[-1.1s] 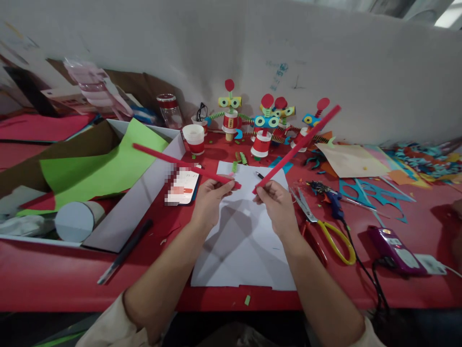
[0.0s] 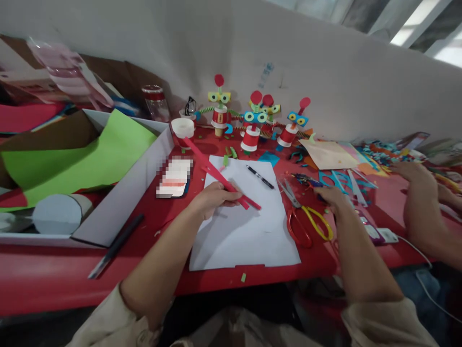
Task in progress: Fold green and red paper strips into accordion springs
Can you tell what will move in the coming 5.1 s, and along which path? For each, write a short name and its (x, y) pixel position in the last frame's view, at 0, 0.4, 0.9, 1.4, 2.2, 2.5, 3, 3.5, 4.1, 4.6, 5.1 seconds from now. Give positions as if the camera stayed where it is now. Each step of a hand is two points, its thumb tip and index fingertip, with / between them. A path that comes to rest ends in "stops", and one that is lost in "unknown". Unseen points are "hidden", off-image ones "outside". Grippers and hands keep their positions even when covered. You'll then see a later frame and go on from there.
red paper strip: (215, 173) (223, 177) (224, 175) (224, 176) (223, 176) (223, 176) (180, 164) (138, 185) (182, 158) (194, 158) (199, 157)
red paper strip: (231, 187) (231, 187) (231, 187) (231, 187) (231, 187) (231, 187) (231, 187) (226, 194) (278, 150) (267, 152) (267, 151)
blue hot glue gun: (313, 184) (296, 201) (270, 216) (270, 216) (271, 215) (297, 188) (307, 184) (310, 188) stops
left hand: (244, 195)/(240, 196) (241, 209)/(239, 205) (241, 210)/(239, 203) (241, 210)/(239, 203) (239, 209)/(240, 207) (240, 207)/(240, 204) (228, 178)/(226, 178) (205, 160)/(202, 161) (230, 168)/(227, 173) (235, 176)/(232, 182) (238, 184)/(233, 182)
right hand: (314, 191)/(315, 191) (292, 211)/(288, 212) (270, 225)/(270, 230) (269, 225)/(271, 229) (272, 225)/(273, 229) (293, 192)/(294, 202) (310, 185)/(314, 187) (256, 201)/(254, 202) (243, 177)/(245, 177) (242, 177)/(241, 180) (241, 178)/(243, 182)

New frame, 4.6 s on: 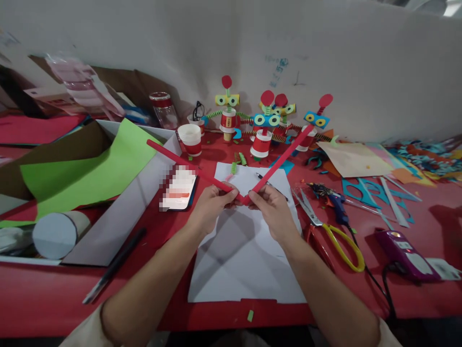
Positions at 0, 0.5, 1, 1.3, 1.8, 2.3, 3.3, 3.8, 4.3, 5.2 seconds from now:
red paper strip: (196, 171) (202, 169) (201, 170) (188, 173) (190, 185) (187, 186) (192, 220) (189, 193) (175, 166) (182, 168)
red paper strip: (280, 162) (280, 161) (276, 158) (268, 133) (262, 141) (262, 146) (289, 140) (288, 137) (253, 131) (260, 129)
left hand: (243, 190)/(239, 197) (245, 199)/(240, 196) (245, 200)/(239, 194) (243, 194)/(235, 189) (245, 195)/(243, 194) (245, 194)/(243, 196) (235, 205)/(235, 180) (242, 199)/(249, 196) (227, 184)/(223, 191) (235, 189)/(236, 189)
right hand: (250, 191)/(250, 194) (249, 192)/(252, 196) (251, 191)/(250, 196) (245, 197)/(244, 195) (251, 197)/(250, 202) (250, 199)/(249, 203) (254, 198)/(252, 205) (251, 197)/(249, 203) (228, 187)/(227, 192) (237, 186)/(236, 189)

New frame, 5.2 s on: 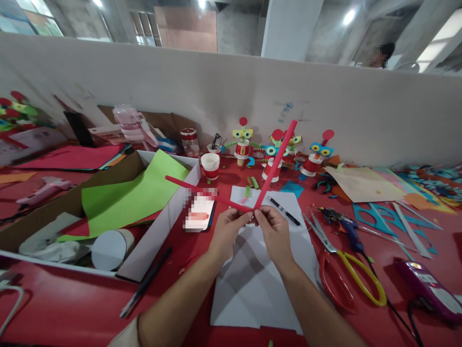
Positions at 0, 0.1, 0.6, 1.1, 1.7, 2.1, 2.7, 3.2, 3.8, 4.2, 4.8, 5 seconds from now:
red paper strip: (210, 195) (208, 195) (220, 257) (214, 256) (193, 216) (205, 202) (207, 208) (214, 196) (223, 171) (234, 163) (228, 163) (245, 209)
red paper strip: (275, 165) (277, 165) (303, 170) (298, 172) (279, 155) (263, 166) (263, 168) (274, 167) (316, 199) (298, 200) (298, 196) (297, 195)
left hand: (254, 214)/(254, 214) (254, 213)/(254, 213) (248, 221)/(254, 216) (249, 219)/(254, 217) (253, 212)/(256, 215) (251, 212)/(250, 220) (251, 214)/(251, 220) (258, 212)/(258, 213) (252, 214)/(248, 218) stops

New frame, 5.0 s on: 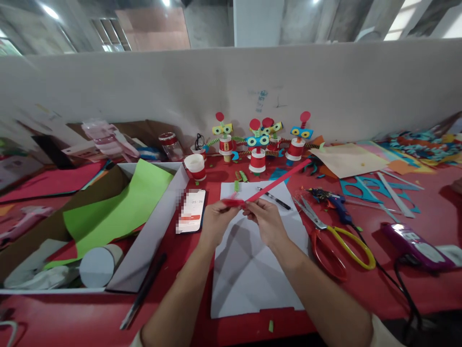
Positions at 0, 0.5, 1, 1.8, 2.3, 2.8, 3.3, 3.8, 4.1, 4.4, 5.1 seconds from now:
red paper strip: (231, 202) (284, 261) (285, 251) (264, 170) (249, 156) (247, 155) (249, 155) (250, 156) (251, 158) (248, 163) (221, 160)
red paper strip: (278, 180) (279, 179) (255, 153) (206, 180) (205, 192) (196, 197) (191, 200) (192, 198) (186, 201) (195, 215) (296, 189)
left hand: (241, 207)/(243, 203) (235, 209)/(246, 204) (236, 205)/(233, 204) (241, 205)/(237, 205) (239, 203)/(236, 202) (239, 204)/(236, 202) (241, 205)/(238, 204) (241, 205)/(238, 205) (241, 207)/(239, 204) (241, 207)/(237, 205) (241, 205)/(236, 200)

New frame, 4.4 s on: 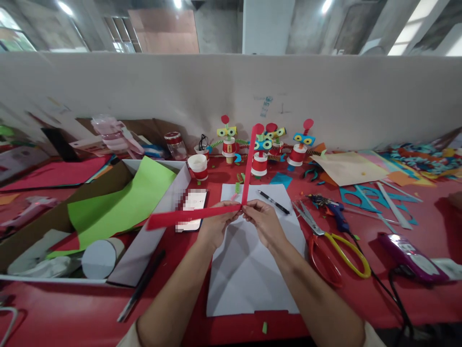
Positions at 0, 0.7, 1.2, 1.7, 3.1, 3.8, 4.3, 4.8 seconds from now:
red paper strip: (250, 166) (224, 161) (213, 181) (203, 188) (201, 205) (210, 202) (198, 200) (203, 195)
red paper strip: (196, 214) (296, 194) (268, 174) (262, 163) (228, 157) (234, 151) (245, 156) (251, 159)
left hand: (241, 209)/(237, 206) (241, 207)/(236, 201) (239, 202)/(236, 205) (242, 206)/(236, 210) (235, 200)/(232, 203) (241, 205)/(237, 210) stops
right hand: (242, 206)/(244, 207) (241, 206)/(238, 206) (243, 205)/(244, 208) (243, 205)/(244, 205) (237, 212)/(237, 211) (243, 210)/(245, 217) (242, 205)/(243, 208) (242, 205)/(243, 206)

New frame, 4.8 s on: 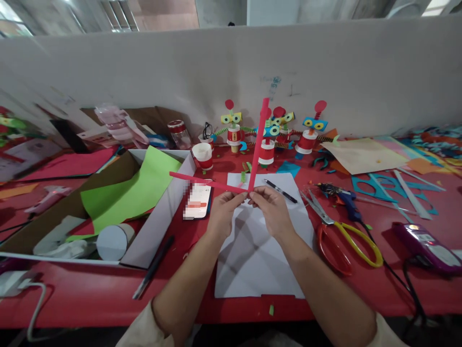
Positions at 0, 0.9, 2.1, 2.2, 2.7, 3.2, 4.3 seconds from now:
red paper strip: (209, 183) (261, 209) (271, 189) (287, 177) (275, 165) (257, 152) (255, 154)
red paper strip: (258, 145) (252, 149) (231, 158) (226, 157) (215, 170) (204, 180) (200, 190)
left hand: (247, 193)/(246, 196) (248, 197)/(244, 199) (245, 192)/(242, 194) (245, 192)/(241, 193) (245, 194)/(238, 196) (244, 194)/(237, 199) (246, 194)/(243, 200)
right hand: (249, 193)/(249, 194) (247, 196)/(251, 198) (245, 197)/(244, 199) (246, 196)/(245, 197) (248, 192)/(249, 196) (246, 195)/(249, 193) (247, 199)/(245, 209)

